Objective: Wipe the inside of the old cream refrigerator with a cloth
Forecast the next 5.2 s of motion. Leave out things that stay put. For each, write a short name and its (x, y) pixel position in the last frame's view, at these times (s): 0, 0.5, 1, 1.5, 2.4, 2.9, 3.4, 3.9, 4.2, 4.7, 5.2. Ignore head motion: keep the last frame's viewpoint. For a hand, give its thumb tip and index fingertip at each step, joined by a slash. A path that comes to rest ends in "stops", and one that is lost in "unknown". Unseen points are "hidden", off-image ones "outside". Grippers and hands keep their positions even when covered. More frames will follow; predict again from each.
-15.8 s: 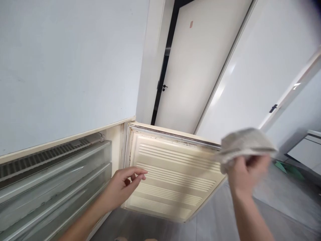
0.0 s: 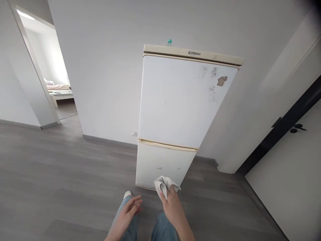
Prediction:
stained white cleaning cloth: (166, 185) (145, 216) (146, 211) (144, 211) (154, 215) (161, 204) (158, 198) (161, 207) (162, 206) (159, 216) (152, 210)
left hand: (139, 203)/(140, 199) (140, 198)/(145, 206) unknown
right hand: (161, 188)/(162, 181) (146, 235)/(136, 222) (154, 231)/(144, 226) outside/(138, 233) (165, 189)/(159, 189) (173, 186)/(167, 185) (176, 188)/(169, 183) (175, 189)/(169, 186) (176, 191)/(169, 190) (171, 188)/(167, 188) (175, 186)/(170, 181)

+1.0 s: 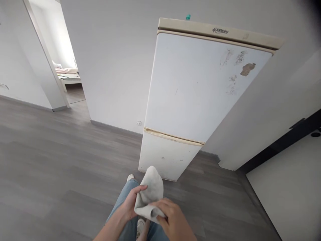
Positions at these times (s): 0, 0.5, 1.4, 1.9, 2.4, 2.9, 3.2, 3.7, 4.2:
stained white cleaning cloth: (150, 194) (148, 194) (157, 198) (165, 190) (162, 185) (165, 193) (166, 192) (162, 200) (156, 194)
right hand: (156, 212)/(147, 206) (149, 225)/(142, 211) (169, 177)/(163, 176) (179, 175)/(171, 174) (181, 177)/(173, 172) (180, 178)/(174, 175) (181, 180)/(174, 178) (176, 177)/(171, 177) (180, 176)/(175, 170)

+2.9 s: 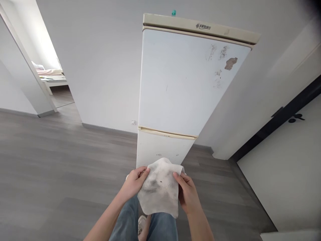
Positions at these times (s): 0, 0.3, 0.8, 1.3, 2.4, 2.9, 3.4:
stained white cleaning cloth: (160, 187) (161, 186) (158, 194) (152, 190) (157, 194) (155, 188) (155, 198)
left hand: (150, 168)/(150, 177) (143, 164)/(146, 173) (150, 174)/(154, 168) (144, 168)/(151, 169) (145, 181)/(145, 183) (143, 177)/(152, 184) (147, 194)/(153, 186)
right hand: (174, 171)/(168, 169) (174, 173)/(168, 172) (170, 171)/(166, 171) (174, 169)/(169, 165) (171, 180)/(167, 180) (173, 175)/(167, 169) (164, 180)/(165, 179)

